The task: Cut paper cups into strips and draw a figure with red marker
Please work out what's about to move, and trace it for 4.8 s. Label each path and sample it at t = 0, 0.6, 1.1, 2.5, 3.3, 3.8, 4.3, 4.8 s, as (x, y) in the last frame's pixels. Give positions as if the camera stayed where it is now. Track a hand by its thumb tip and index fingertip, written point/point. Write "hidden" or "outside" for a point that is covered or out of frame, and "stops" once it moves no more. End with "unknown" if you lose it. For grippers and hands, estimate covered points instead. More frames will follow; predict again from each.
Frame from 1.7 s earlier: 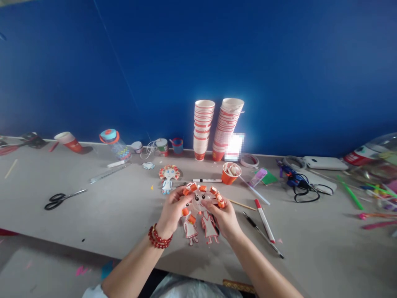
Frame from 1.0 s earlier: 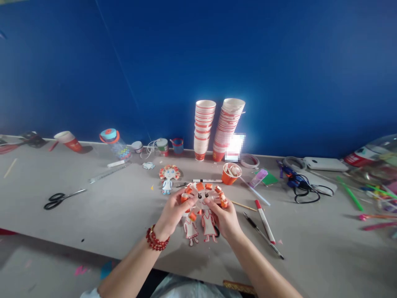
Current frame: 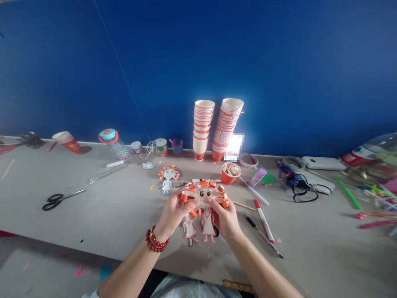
paper doll with orange fringed head: (206, 205) (209, 208) (209, 206) (203, 202) (195, 189) (163, 181) (152, 179) (145, 177)
left hand: (198, 201)/(196, 198) (198, 202)/(196, 203) (200, 203)/(201, 199) (196, 196)/(196, 199) (193, 198)/(191, 195) (167, 191)/(166, 189) unknown
right hand: (208, 198)/(208, 197) (203, 201)/(202, 198) (205, 201)/(203, 198) (202, 201)/(202, 195) (224, 187)/(212, 182) (208, 189)/(204, 190) (205, 192)/(203, 192) (198, 201)/(197, 199)

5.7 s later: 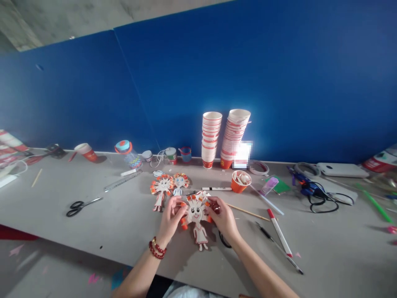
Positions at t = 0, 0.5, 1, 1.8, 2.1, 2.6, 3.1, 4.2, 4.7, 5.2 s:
paper doll with orange fringed head and big eyes: (197, 218) (174, 185) (169, 186) (171, 189) stops
small headless paper body cutout: (201, 195) (201, 195) (201, 195) (201, 195) (201, 195) (200, 199) (199, 199) (213, 209) (210, 212) (207, 207)
black-handled scissors: (223, 240) (223, 240) (223, 240) (223, 240) (221, 224) (235, 213) (249, 229) stops
white marker with black tip: (216, 189) (216, 189) (216, 189) (216, 189) (216, 189) (216, 189) (216, 184) (216, 170) stops
white and orange paper scrap: (214, 206) (214, 206) (214, 206) (214, 206) (214, 206) (214, 206) (213, 190) stops
left hand: (185, 207)/(184, 201) (170, 174)/(168, 169) (167, 174)/(165, 172) (188, 202)/(192, 196) (199, 208)/(205, 199) (195, 207)/(197, 210) (192, 206)/(196, 205) (212, 210)/(209, 216) (209, 206)/(207, 213) (205, 205)/(206, 201)
right hand: (207, 206)/(207, 200) (211, 204)/(209, 200) (213, 205)/(209, 201) (214, 216)/(211, 210) (225, 233)/(219, 225) (239, 223)/(231, 216) (203, 211)/(201, 202) (218, 210)/(220, 217) stops

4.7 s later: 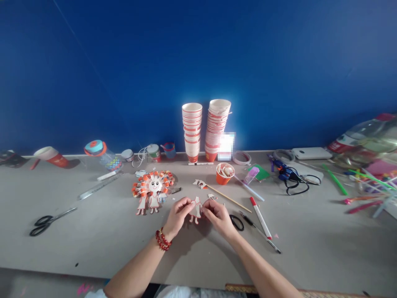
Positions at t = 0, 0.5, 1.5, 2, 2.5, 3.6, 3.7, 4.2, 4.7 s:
small headless paper body cutout: (195, 209) (192, 204) (187, 198) stops
left hand: (194, 203)/(192, 210) (190, 202)/(191, 198) (193, 215)/(193, 203) (195, 223)/(194, 204) (197, 220)/(198, 229) (185, 111)/(190, 108) (188, 108)/(192, 111) (187, 111)/(189, 117) (189, 111)/(190, 111)
right hand: (203, 207)/(204, 214) (203, 206)/(205, 213) (200, 210)/(202, 217) (200, 210)/(202, 217) (197, 216)/(193, 211) (197, 212)/(197, 219) stops

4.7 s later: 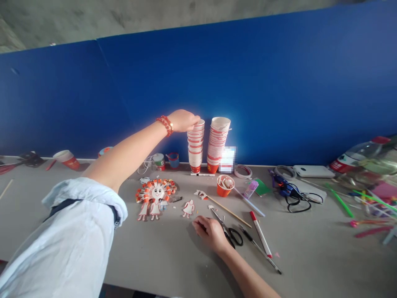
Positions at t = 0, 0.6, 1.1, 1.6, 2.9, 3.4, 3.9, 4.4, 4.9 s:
orange paper cup with yellow print: (197, 123) (200, 120) (197, 122) (194, 223) (196, 208) (202, 208) (206, 210) (204, 213) (196, 209)
left hand: (193, 126)/(194, 126) (196, 118)/(198, 117) (184, 116)/(187, 115) (193, 202)/(195, 203) (191, 214)/(189, 195) (192, 220)/(197, 205) (198, 222)/(199, 202) (201, 224)/(199, 205) (191, 215)/(185, 195)
right hand: (196, 223)/(196, 231) (196, 222)/(197, 231) (200, 219)/(198, 222) (211, 218)/(208, 216) (205, 219)/(204, 222) (214, 212)/(208, 210) (214, 216)/(209, 208) (213, 216)/(206, 207) (205, 218)/(200, 228)

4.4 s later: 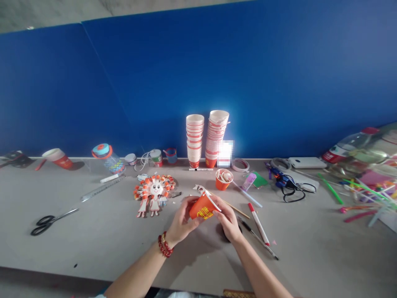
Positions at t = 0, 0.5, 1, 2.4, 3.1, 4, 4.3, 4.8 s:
black-handled scissors: (226, 232) (226, 232) (223, 224) (197, 242) (196, 241) stops
orange paper cup with yellow print: (204, 207) (196, 203) (187, 204) (184, 210) stops
left hand: (202, 218)/(199, 199) (192, 209)/(185, 190) (177, 199)/(184, 187) (176, 201)/(186, 190) stops
right hand: (213, 209)/(206, 200) (206, 211)/(201, 221) (231, 230)/(231, 228) (208, 254)/(200, 260) (203, 254)/(203, 260) (203, 253)/(198, 260) stops

